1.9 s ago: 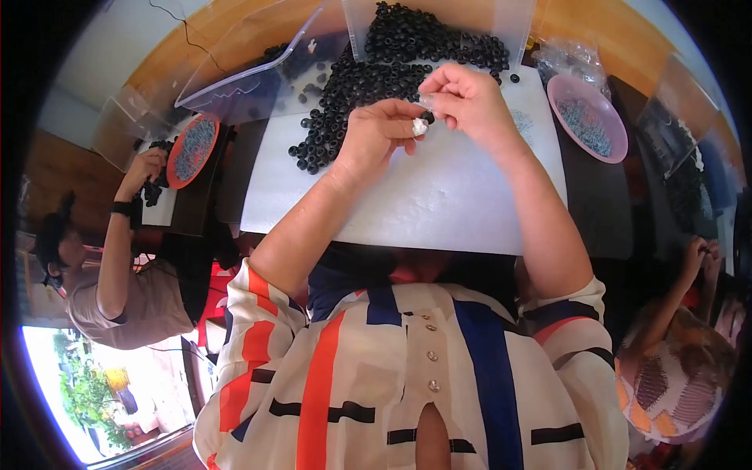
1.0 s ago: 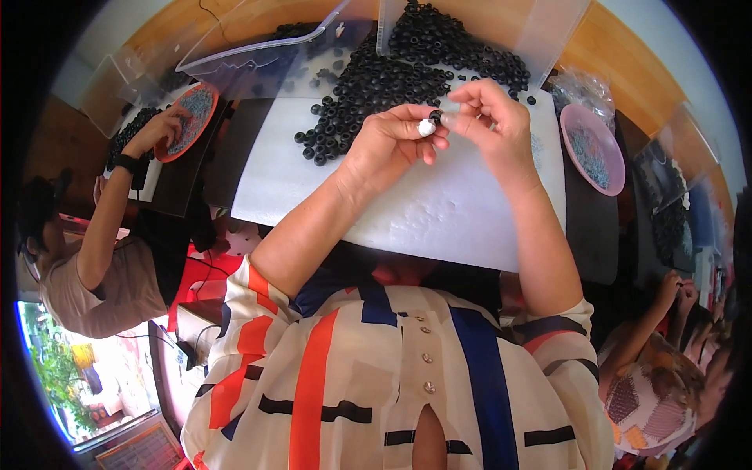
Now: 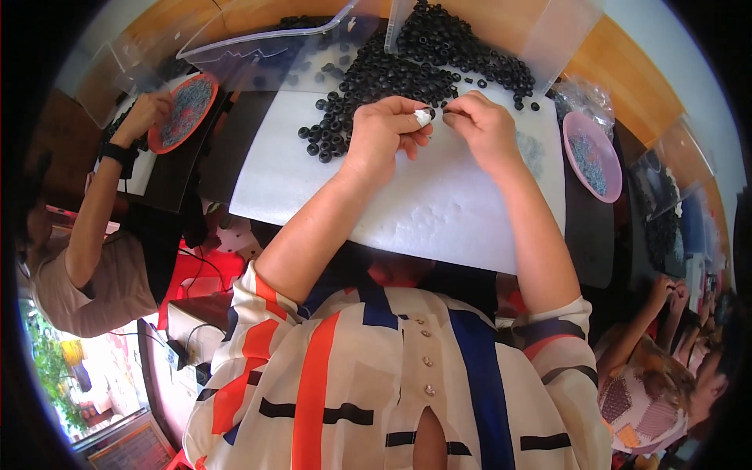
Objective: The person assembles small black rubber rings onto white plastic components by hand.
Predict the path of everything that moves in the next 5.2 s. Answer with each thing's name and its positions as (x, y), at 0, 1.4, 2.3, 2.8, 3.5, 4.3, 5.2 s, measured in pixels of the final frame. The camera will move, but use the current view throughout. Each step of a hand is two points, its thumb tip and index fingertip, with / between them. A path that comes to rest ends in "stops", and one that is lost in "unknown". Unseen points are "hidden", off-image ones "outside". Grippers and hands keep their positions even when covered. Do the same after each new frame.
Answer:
black rubber ring: (430, 114) (454, 121) (451, 124) (447, 121) (447, 121) (447, 126) (444, 131)
small black sleeve insert: (447, 112) (462, 104) (452, 115) (447, 113) hidden hidden (449, 124)
left hand: (422, 113)/(428, 113) (447, 122)/(452, 118) (441, 123)/(448, 121) (439, 122)/(444, 118) (438, 122)/(444, 118) (443, 127)/(443, 123) (441, 135)/(441, 130)
right hand: (446, 119)/(449, 112) (470, 104)/(470, 104) (460, 110)/(455, 113) (456, 116)/(452, 107) (475, 103)/(470, 97) (456, 111)/(452, 109) (459, 126)/(457, 120)

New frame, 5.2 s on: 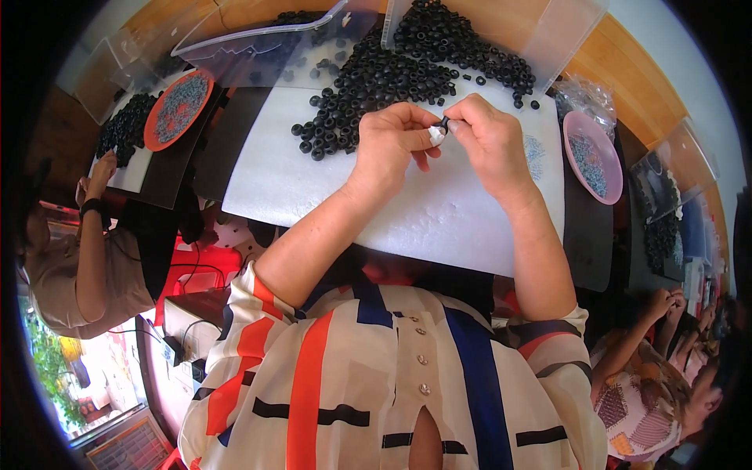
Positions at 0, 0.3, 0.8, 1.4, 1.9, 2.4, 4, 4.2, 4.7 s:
left hand: (437, 132)/(437, 127) (437, 134)/(436, 129) (439, 136)/(438, 130) (439, 135)/(437, 134) (435, 131)/(436, 132) (438, 126)/(440, 129) outside (380, 94)/(384, 81) (417, 86)/(429, 79)
right hand: (455, 123)/(454, 118) (451, 129)/(450, 122) (462, 129)/(462, 126) (448, 135)/(464, 132) (453, 132)/(459, 128) (440, 129)/(454, 130) (494, 114)/(493, 109) (489, 108)/(483, 102) (492, 114)/(488, 115)

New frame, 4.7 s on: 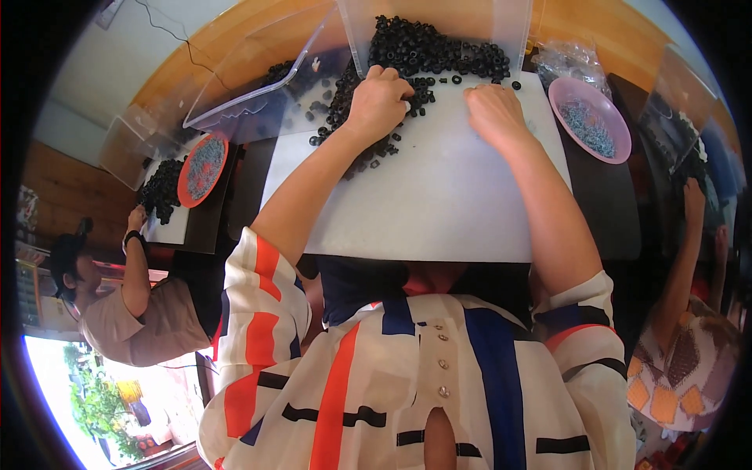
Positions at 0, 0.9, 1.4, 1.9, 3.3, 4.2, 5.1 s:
small black sleeve insert: hidden (467, 104) (446, 111) (421, 121) (434, 110) (418, 114) (421, 119)
left hand: (400, 102)/(409, 93) (422, 103)/(429, 95) (423, 124)/(427, 120) (411, 130)/(417, 128) (410, 119)/(417, 114) (416, 126)/(421, 122) (414, 127)/(417, 123)
right hand: (478, 108)/(476, 110) (468, 94)/(471, 90) (429, 115)/(430, 114) (432, 125)/(424, 119) (441, 107)/(440, 108) (424, 111)/(420, 111) (427, 119)/(427, 115)

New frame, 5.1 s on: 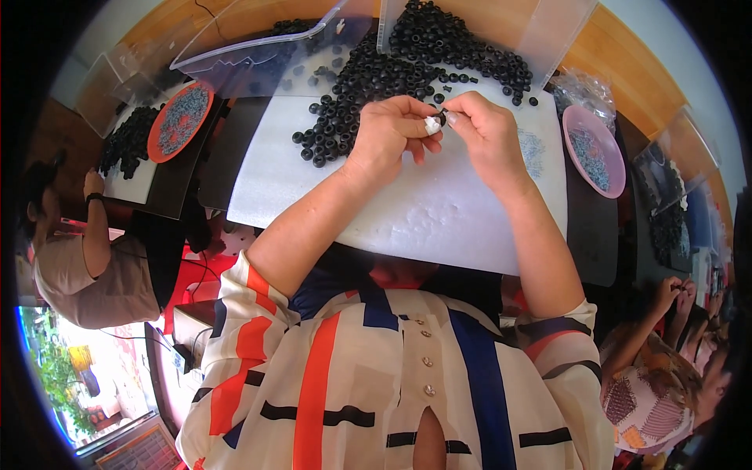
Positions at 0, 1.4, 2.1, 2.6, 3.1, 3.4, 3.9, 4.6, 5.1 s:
black rubber ring: (439, 120) (441, 127) (440, 124) (440, 124) (443, 127) (426, 105) hidden hidden hidden
left hand: (433, 120)/(435, 116) (437, 129)/(438, 125) (432, 120)/(435, 115) (436, 120)/(438, 130) (440, 123)/(439, 134) (420, 99)/(424, 111) (343, 32)/(344, 19) (429, 114)/(441, 111) (438, 152)/(442, 140)
right hand: (450, 115)/(451, 111) (454, 127)/(454, 123) (433, 124)/(444, 119) (432, 128)/(445, 122) (432, 127)/(450, 128) (421, 128)/(441, 114) (489, 122)/(481, 120) (482, 117)/(477, 111) (458, 118)/(449, 100)

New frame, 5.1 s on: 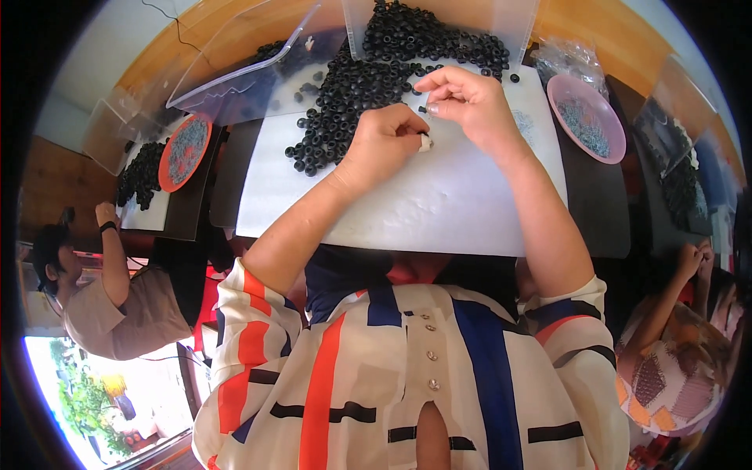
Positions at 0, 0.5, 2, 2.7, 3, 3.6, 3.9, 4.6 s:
black rubber ring: (425, 137) hidden (412, 112) (411, 114) (409, 112) stops
left hand: (422, 144)/(424, 131) (422, 134)/(411, 112) (404, 107)/(392, 90) (408, 117)/(410, 114) (408, 117)/(410, 115) (399, 107)/(403, 105) (401, 109)/(406, 104) (401, 114)/(404, 109)
right hand: (433, 108)/(421, 91) (426, 110)/(416, 93) (419, 123)/(416, 108) (419, 122)/(420, 105) (416, 122)/(417, 105) (454, 96)/(446, 94) (438, 102)/(428, 102) (442, 109)/(441, 107)

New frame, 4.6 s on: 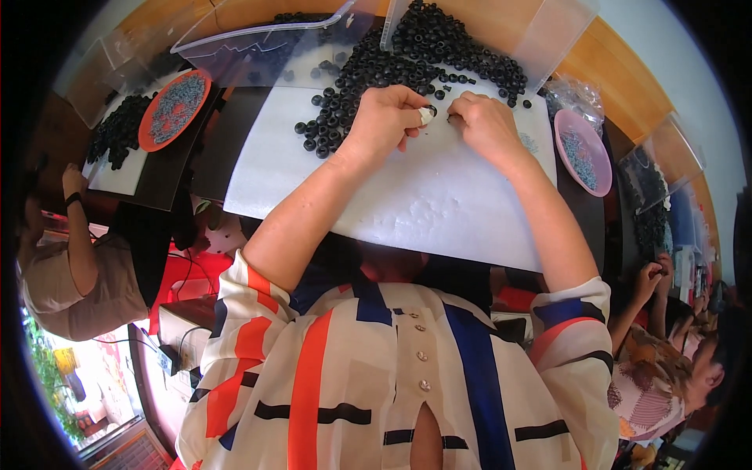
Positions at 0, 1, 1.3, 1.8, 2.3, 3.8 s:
small black sleeve insert: (451, 119) (440, 107) (439, 107) (443, 101) (444, 102) (446, 109)
right hand: (458, 118)/(456, 116) (445, 109)/(445, 104) (446, 111)/(444, 105) (450, 106)/(449, 102) (452, 106)/(451, 103) (453, 115)/(452, 110)

